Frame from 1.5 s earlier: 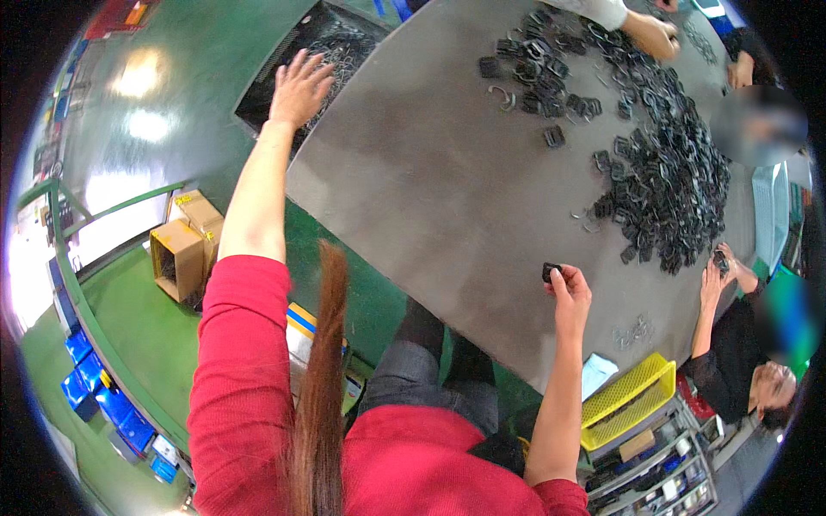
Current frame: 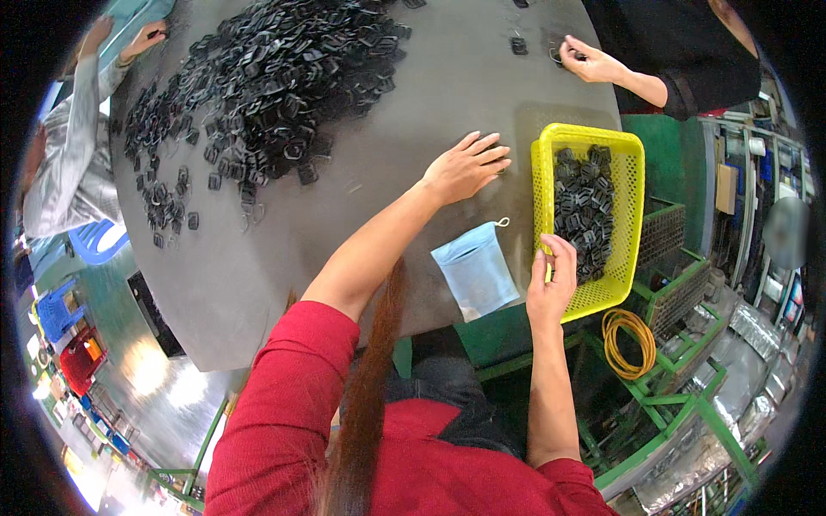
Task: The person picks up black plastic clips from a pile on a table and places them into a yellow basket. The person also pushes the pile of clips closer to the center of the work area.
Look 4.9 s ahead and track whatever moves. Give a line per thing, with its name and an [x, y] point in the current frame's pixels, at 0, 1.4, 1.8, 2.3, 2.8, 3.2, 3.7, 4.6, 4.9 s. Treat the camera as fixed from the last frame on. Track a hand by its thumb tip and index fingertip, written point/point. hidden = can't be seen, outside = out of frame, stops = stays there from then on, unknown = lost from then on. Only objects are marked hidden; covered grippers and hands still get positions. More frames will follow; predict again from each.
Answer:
heap of black clips and hooks: hidden [270, 157] [290, 169] [318, 244] [318, 244] [318, 244] [318, 244] hidden hidden
handful of black clips: hidden hidden hidden [416, 209] [418, 199] [404, 180] [383, 189] [411, 205] [417, 219]
handful of black clips: hidden hidden hidden [260, 235] [302, 171] [297, 193] [243, 229] [332, 184] [286, 218]
left hand: [492, 182]/[507, 164] [253, 144]/[237, 126] [287, 178]/[287, 158] [268, 228]/[268, 223] [312, 169]/[300, 169] [310, 195]/[310, 188] [241, 195]/[258, 196] [342, 187]/[325, 181] [296, 186]/[306, 190]
right hand: [542, 254]/[546, 238] [306, 142]/[328, 118] [305, 171]/[313, 149] [403, 206]/[402, 192] [407, 193]/[411, 183] [384, 174]/[396, 163] [365, 171]/[367, 176] [397, 215]/[409, 205] [390, 213]/[393, 205]

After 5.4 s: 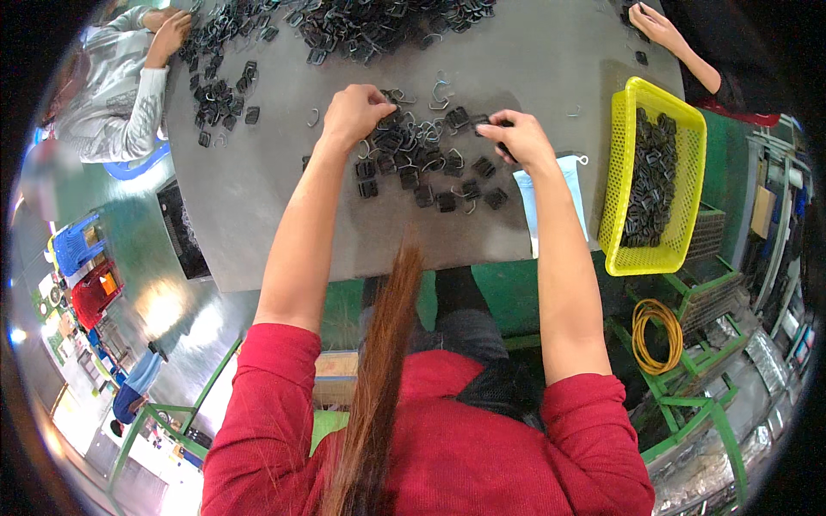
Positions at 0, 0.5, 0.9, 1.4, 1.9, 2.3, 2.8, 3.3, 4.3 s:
handful of black clips: [501, 135] [662, 180] hidden hidden hidden hidden hidden hidden hidden
handful of black clips: [377, 103] [506, 95] [451, 108] [619, 148] hidden hidden hidden hidden hidden
handful of black clips: hidden hidden hidden hidden [481, 167] [485, 163] [465, 169] [508, 91] [541, 111]
handful of black clips: hidden hidden hidden hidden [431, 157] [340, 107] [368, 86] [413, 75] [367, 93]
left hand: [402, 106]/[392, 108] [515, 63]/[523, 80] [472, 115]/[457, 102] [620, 155]/[605, 141] [437, 160]/[432, 139] [358, 101]/[350, 86] [371, 72]/[377, 61] [420, 76]/[406, 60] [367, 81]/[375, 81]
right hand: [476, 127]/[483, 126] [660, 179]/[669, 177] [512, 153]/[522, 149] [655, 171]/[656, 173] [484, 164]/[491, 151] [485, 143]/[488, 141] [459, 171]/[475, 167] [491, 87]/[509, 86] [532, 94]/[528, 94]

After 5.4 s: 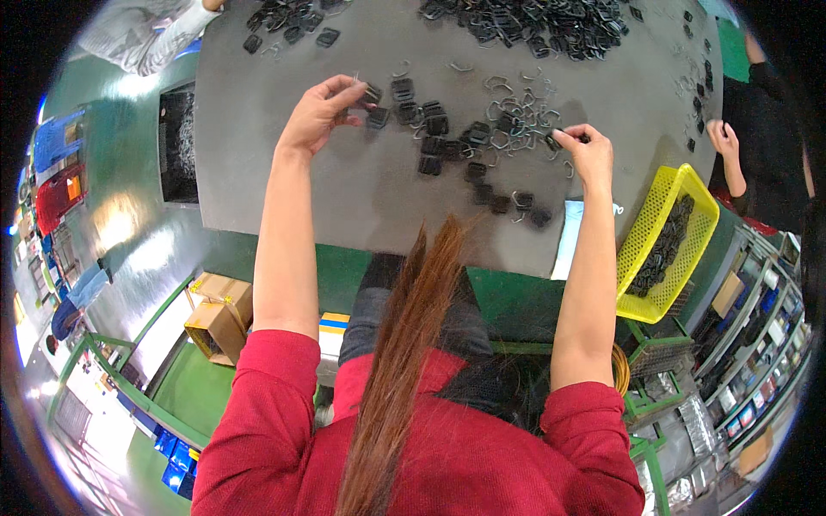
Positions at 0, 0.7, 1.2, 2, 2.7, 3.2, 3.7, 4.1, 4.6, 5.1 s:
handful of black clips: [568, 139] [548, 165] [457, 129] [497, 133] [537, 170] [569, 195] hidden hidden hidden hidden
handful of black clips: [361, 97] [337, 114] [345, 119] [391, 90] [446, 145] [519, 162] hidden hidden hidden hidden
handful of black clips: hidden hidden hidden hidden hidden hidden [550, 220] [523, 198] [579, 217] [547, 241]
handful of black clips: hidden hidden hidden hidden hidden hidden hidden [498, 116] [465, 97] [424, 116]
left hand: [357, 83]/[361, 86] [362, 99]/[357, 107] [367, 108]/[372, 110] [395, 85]/[384, 83] [458, 150]/[445, 140] [531, 170]/[519, 161] [654, 200]/[655, 170] [510, 119]/[493, 105] [469, 104]/[465, 96] [420, 106]/[421, 97]
right hand: [556, 131]/[562, 134] [539, 145]/[547, 148] [436, 124]/[463, 120] [486, 110]/[485, 110] [530, 155]/[527, 148] [559, 193]/[566, 193] [683, 239]/[693, 238] [513, 199]/[528, 186] [580, 193]/[575, 196] [534, 233]/[533, 228]

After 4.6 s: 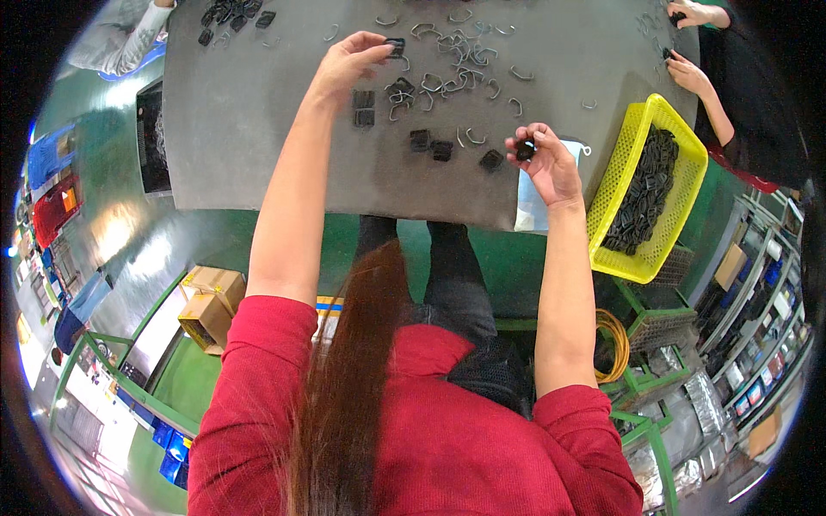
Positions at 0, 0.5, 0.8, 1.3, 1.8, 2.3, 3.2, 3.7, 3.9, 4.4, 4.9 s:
handful of black clips: [524, 148] [494, 181] [451, 152] [476, 149] [415, 83] [457, 104] hidden hidden hidden hidden hidden
handful of black clips: [392, 48] [354, 72] [352, 70] [422, 143] [372, 100] [328, 124] hidden hidden hidden hidden hidden
bunch of metal hooks: [458, 64] [458, 64] [458, 64] [458, 64] [458, 64] [458, 64] [458, 64] [435, 67] [396, 81] [341, 87] [309, 69]
left hand: [395, 52]/[395, 48] [347, 62]/[351, 56] [340, 63]/[350, 59] [428, 152]/[417, 134] [376, 108]/[363, 90] [340, 104]/[348, 102] [637, 183]/[647, 145] [494, 102]/[496, 65] [423, 79]/[412, 45] [370, 178]/[365, 145] [363, 66]/[360, 38]
right hand: [527, 127]/[524, 133] [482, 176]/[483, 173] [444, 159]/[461, 149] [484, 133]/[478, 131] [419, 80]/[430, 79] [457, 93]/[464, 100] [666, 194]/[679, 199] [513, 49]/[537, 34] [421, 35]/[430, 9] [474, 88]/[497, 70] [365, 20]/[370, 2]

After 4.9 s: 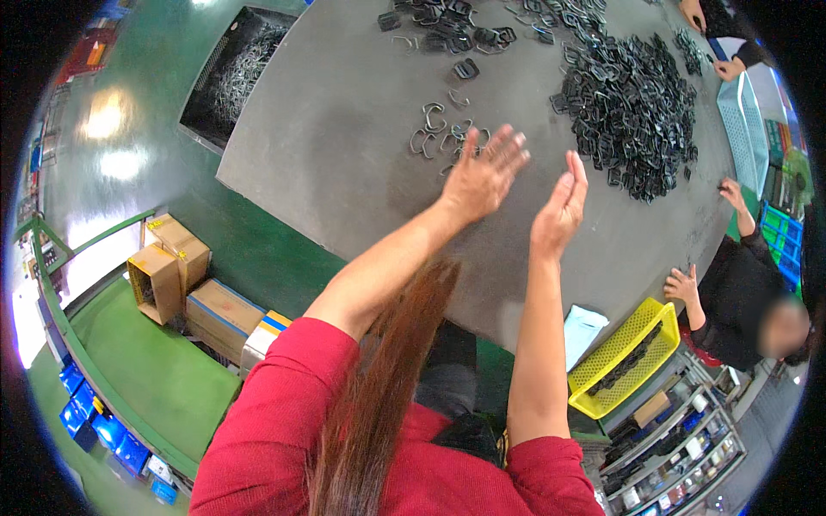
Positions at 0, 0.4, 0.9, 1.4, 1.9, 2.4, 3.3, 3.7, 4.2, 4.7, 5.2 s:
bunch of metal hooks: [452, 139] [326, 89] hidden hidden hidden hidden hidden hidden hidden hidden hidden
heap of black clips and hooks: hidden hidden [606, 143] [609, 146] [610, 196] [592, 224] stops
handful of black clips: hidden hidden hidden hidden hidden [605, 284] [618, 259] [588, 256] [601, 276] [613, 282] [601, 275]
handful of black clips: hidden hidden hidden hidden hidden hidden hidden [542, 231] [563, 222] [533, 184] [524, 212]
left hand: [508, 182]/[523, 157] [351, 79]/[356, 53] [367, 64]/[388, 46] [613, 113]/[611, 94] [598, 162]/[599, 156] [523, 151]/[530, 139] [518, 180]/[529, 166] [533, 239]/[548, 230] [567, 215]/[570, 210] [543, 193]/[533, 181] [542, 204]/[529, 208]
right hand: [567, 175]/[573, 154] [529, 203]/[531, 186] [604, 208]/[615, 202] [627, 148]/[641, 149] [609, 186]/[618, 180] [595, 270]/[611, 260] [615, 255]/[621, 240] [578, 253]/[585, 243] [589, 269]/[596, 261] [618, 268]/[614, 263] [605, 260]/[599, 257]

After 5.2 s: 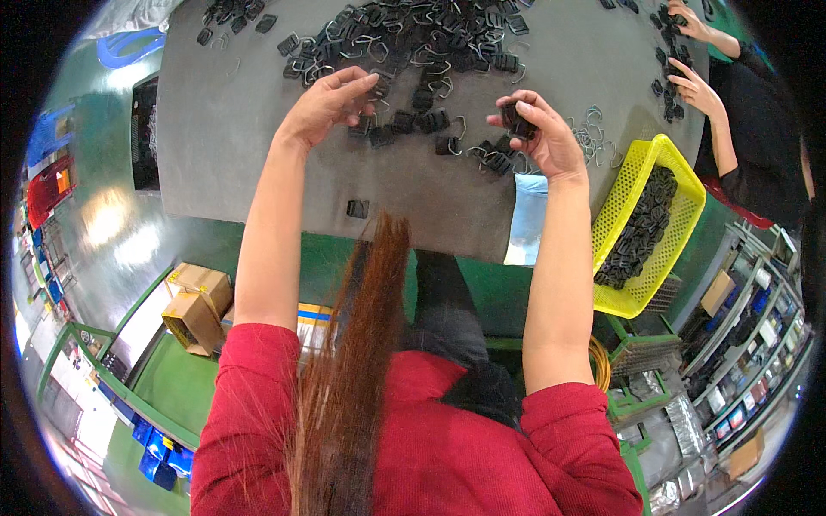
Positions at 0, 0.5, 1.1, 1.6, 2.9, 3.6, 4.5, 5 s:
handful of black clips: [519, 120] [500, 143] [454, 114] [482, 152] [400, 142] hidden hidden hidden
handful of black clips: [361, 97] [420, 120] [433, 73] [420, 70] [378, 124] hidden hidden hidden
black plastic clip: hidden hidden hidden hidden hidden [497, 155] [388, 120] [400, 108]
left hand: [375, 78]/[367, 90] [429, 122]/[408, 110] [445, 77]/[419, 66] [444, 74]/[430, 69] [384, 128]/[368, 124] [503, 167]/[505, 138] [401, 102]/[398, 104] [400, 109]/[386, 121]
right hand: [508, 99]/[506, 100] [490, 126]/[485, 128] [443, 125]/[461, 107] [468, 145]/[467, 136] [400, 148]/[410, 136] [569, 174]/[582, 161] [495, 103]/[493, 106] [494, 133]/[504, 138]

